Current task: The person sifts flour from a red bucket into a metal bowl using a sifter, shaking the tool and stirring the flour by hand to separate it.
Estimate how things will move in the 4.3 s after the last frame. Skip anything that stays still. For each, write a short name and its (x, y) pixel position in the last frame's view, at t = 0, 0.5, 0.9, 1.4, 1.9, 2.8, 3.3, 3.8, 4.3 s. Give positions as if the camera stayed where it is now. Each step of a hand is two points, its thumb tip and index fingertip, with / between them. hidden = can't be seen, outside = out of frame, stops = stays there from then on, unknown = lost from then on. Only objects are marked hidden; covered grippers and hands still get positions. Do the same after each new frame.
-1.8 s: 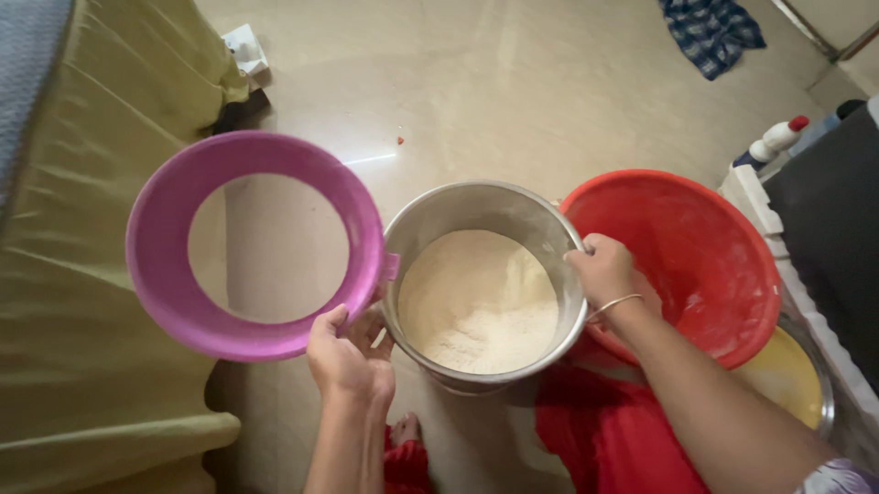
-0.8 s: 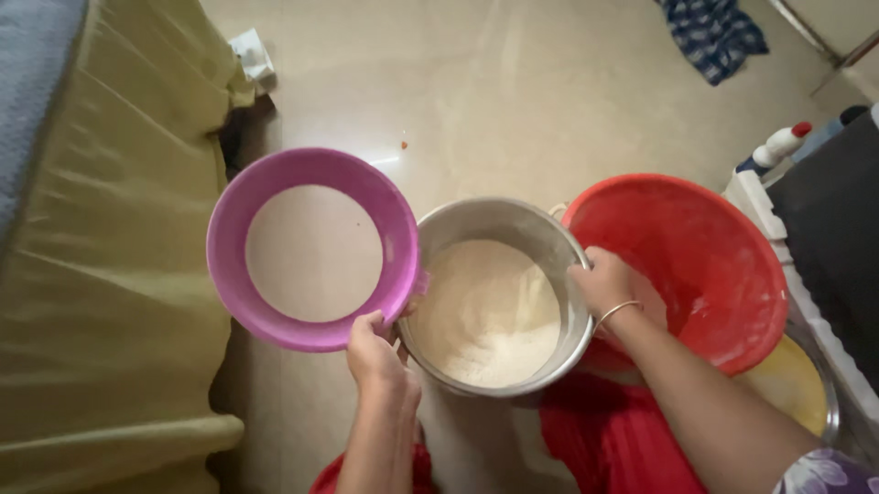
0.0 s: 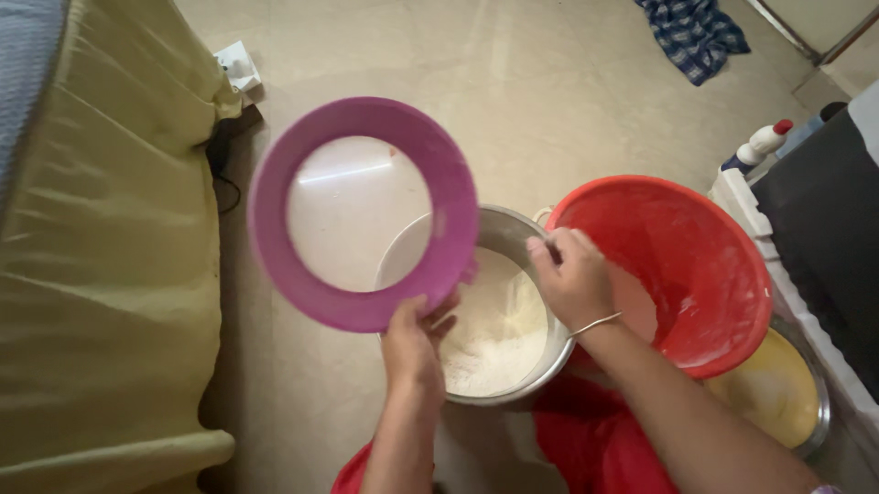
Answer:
purple plastic sifter: (363, 214) (496, 220) (751, 179) (809, 293) (829, 326) outside outside outside outside
red plastic bucket: (658, 277) (658, 277) (658, 277) (647, 287) (684, 276) (874, 334) outside outside outside
left hand: (418, 300)/(428, 288) (523, 311)/(542, 318) (589, 308)/(603, 304) (595, 341)/(599, 338) (656, 320)/(627, 315) (814, 288)/(814, 283) outside outside outside
right hand: (533, 243)/(547, 252) (559, 254)/(549, 253) (759, 242)/(763, 239) (830, 338)/(833, 329) (863, 377)/(865, 368) outside outside outside outside

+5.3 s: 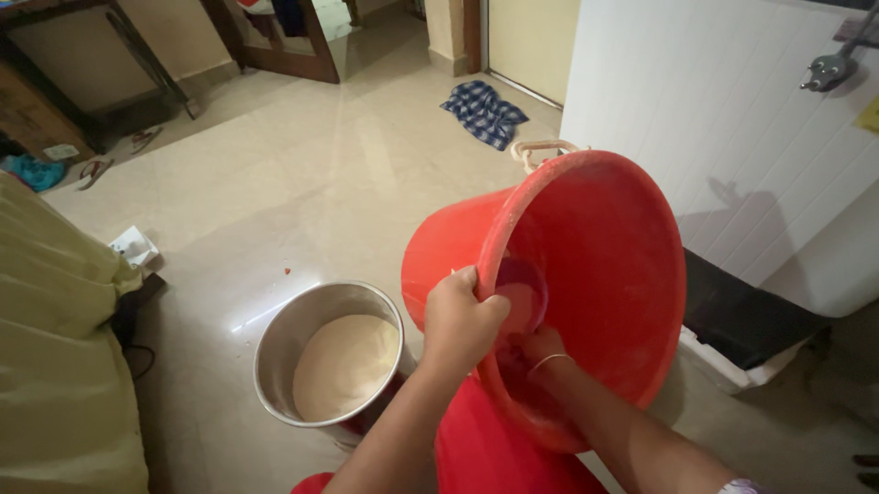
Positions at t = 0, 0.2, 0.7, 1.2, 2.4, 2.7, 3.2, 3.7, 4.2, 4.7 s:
purple plastic sifter: (518, 298) (529, 299) (533, 289) (562, 265) (527, 270) (477, 264) (345, 311) (348, 324) (343, 323) (345, 315)
red plastic bucket: (556, 295) (566, 297) (562, 294) (511, 291) (473, 296) (455, 285) stops
left hand: (493, 303)/(481, 304) (496, 304)/(493, 300) (489, 298)/(488, 299) (454, 302)/(452, 294) (454, 316)/(459, 327) (381, 316)/(388, 319) (256, 344)/(274, 339) (254, 357)/(282, 350) (254, 357)/(283, 353) (258, 355)/(286, 367)
right hand: (511, 334)/(509, 330) (522, 332)/(521, 329) (547, 323)/(541, 319) (597, 287)/(594, 287) (557, 293)/(554, 290) (511, 285)/(509, 281) (392, 322)/(395, 310) (391, 319)/(391, 302) (385, 319)/(387, 298) (386, 315)/(384, 295)

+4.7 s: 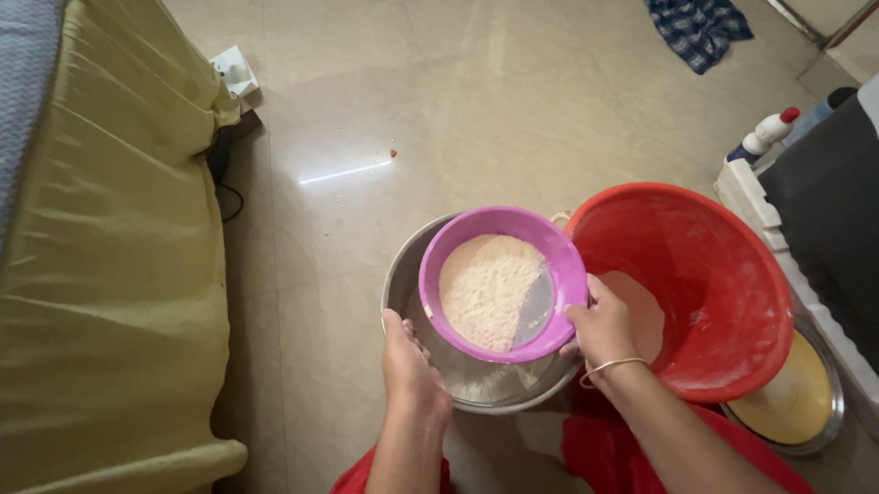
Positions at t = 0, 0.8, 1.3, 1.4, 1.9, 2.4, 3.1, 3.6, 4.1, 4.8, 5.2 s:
purple plastic sifter: (501, 284) (492, 297) (500, 285) (491, 303) (500, 280) (488, 300) (493, 294) (493, 293) (486, 303) (496, 283) (487, 295)
left hand: (387, 313)/(407, 323) (382, 310)/(409, 319) (386, 312)/(406, 325) (382, 307)/(425, 300) (384, 311)/(406, 325) (382, 304)/(428, 292) (380, 317)/(409, 331) (388, 316)/(421, 324) (381, 312)/(415, 310) (387, 321)/(408, 333) (380, 317)/(415, 316)

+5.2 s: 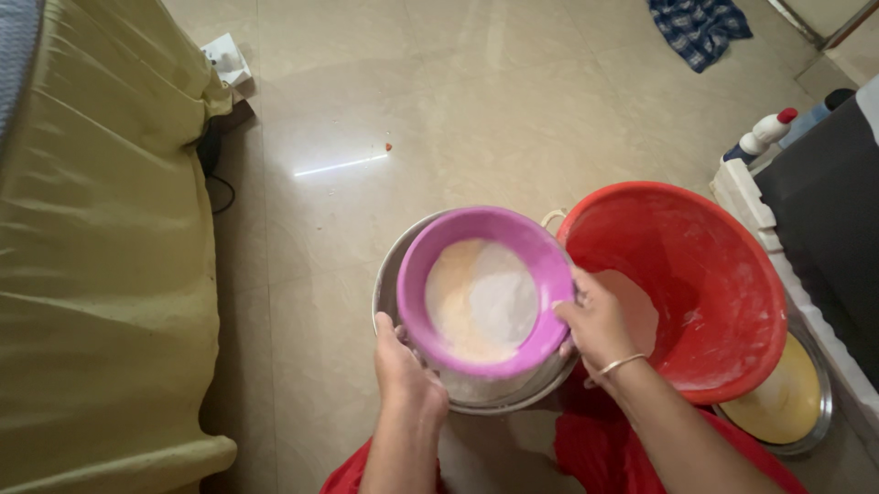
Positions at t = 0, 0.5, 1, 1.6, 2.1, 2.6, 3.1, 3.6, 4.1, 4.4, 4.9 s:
purple plastic sifter: (485, 292) (488, 282) (477, 298) (499, 281) (493, 279) (474, 317) (490, 297) (477, 313) (482, 305) (489, 295) (480, 312)
left hand: (376, 314)/(411, 312) (386, 321)/(408, 332) (399, 308)/(423, 299) (400, 300)/(399, 302) (370, 314)/(397, 321) (362, 324)/(406, 307) (371, 321)/(395, 333) (364, 316)/(408, 304) (371, 321)/(401, 326) (373, 324)/(397, 333) (371, 321)/(408, 312)
right hand: (557, 307)/(552, 268) (554, 304)/(548, 261) (548, 314)/(542, 278) (567, 301)/(560, 274) (553, 313)/(553, 278) (541, 308)/(539, 293) (545, 310)/(540, 287) (549, 314)/(549, 285) (544, 317)/(537, 291) (551, 312)/(542, 287) (552, 313)/(550, 282)

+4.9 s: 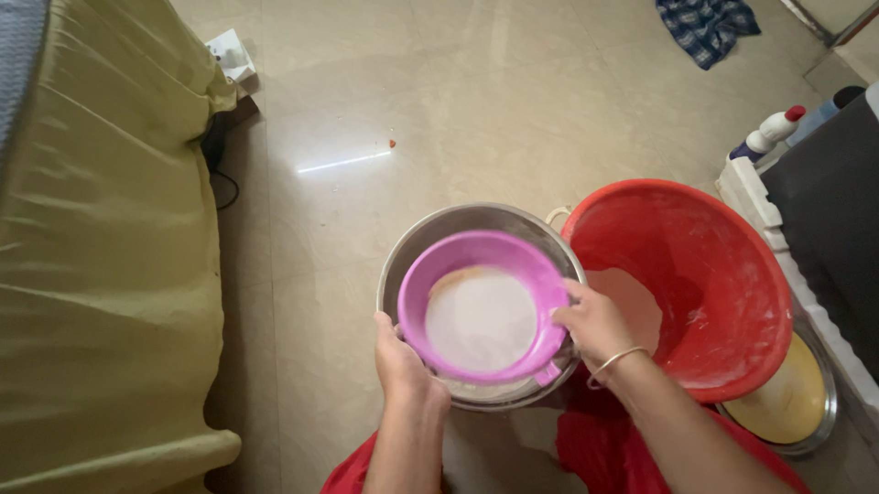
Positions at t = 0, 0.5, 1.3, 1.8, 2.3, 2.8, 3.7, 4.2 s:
purple plastic sifter: (483, 307) (496, 286) (498, 276) (471, 303) (483, 287) (496, 281) (487, 311) (499, 295)
left hand: (375, 315)/(412, 307) (379, 315)/(399, 325) (381, 313)/(407, 322) (370, 320)/(411, 303) (366, 319)/(399, 318) (369, 316)/(400, 321) (373, 318)/(411, 315) (374, 317)/(396, 328)
right hand: (556, 309)/(555, 277) (565, 302)/(560, 256) (558, 304)/(553, 265) (550, 311)/(551, 273) (554, 305)/(555, 262) (562, 304)/(557, 273) (560, 310)/(550, 287) (564, 304)/(551, 283)

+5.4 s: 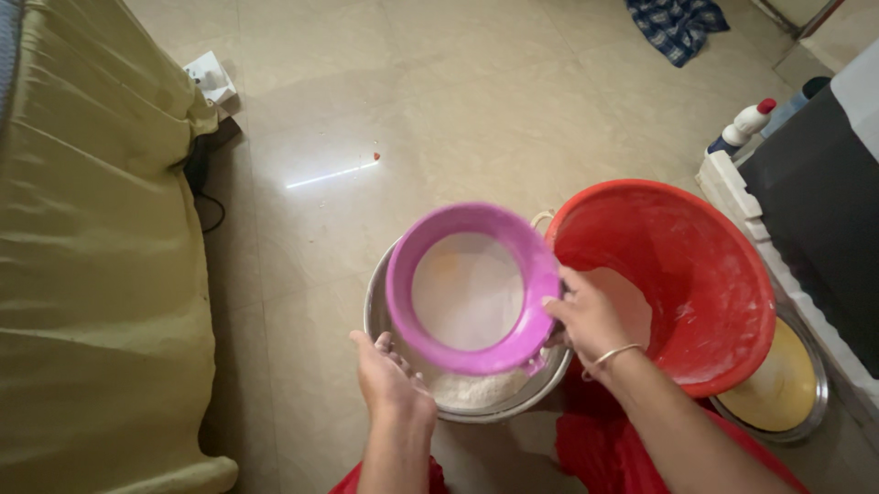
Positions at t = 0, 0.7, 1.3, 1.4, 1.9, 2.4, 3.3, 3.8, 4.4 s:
purple plastic sifter: (472, 288) (481, 296) (476, 323) (486, 305) (477, 323) (481, 317) (503, 278) (520, 272) outside
left hand: (354, 337)/(387, 337) (361, 335)/(388, 339) (359, 335)/(392, 336) (361, 336)/(386, 344) (360, 332)/(392, 335) (401, 325)/(414, 317) (414, 324)/(401, 335) (449, 322)/(429, 333) (573, 331)/(558, 316)
right hand: (542, 304)/(534, 277) (548, 309)/(547, 284) (544, 313)/(536, 294) (548, 308)/(539, 293) (544, 312)/(534, 294) (552, 292)/(541, 278) (567, 296)/(567, 308) (581, 281)/(580, 298) outside

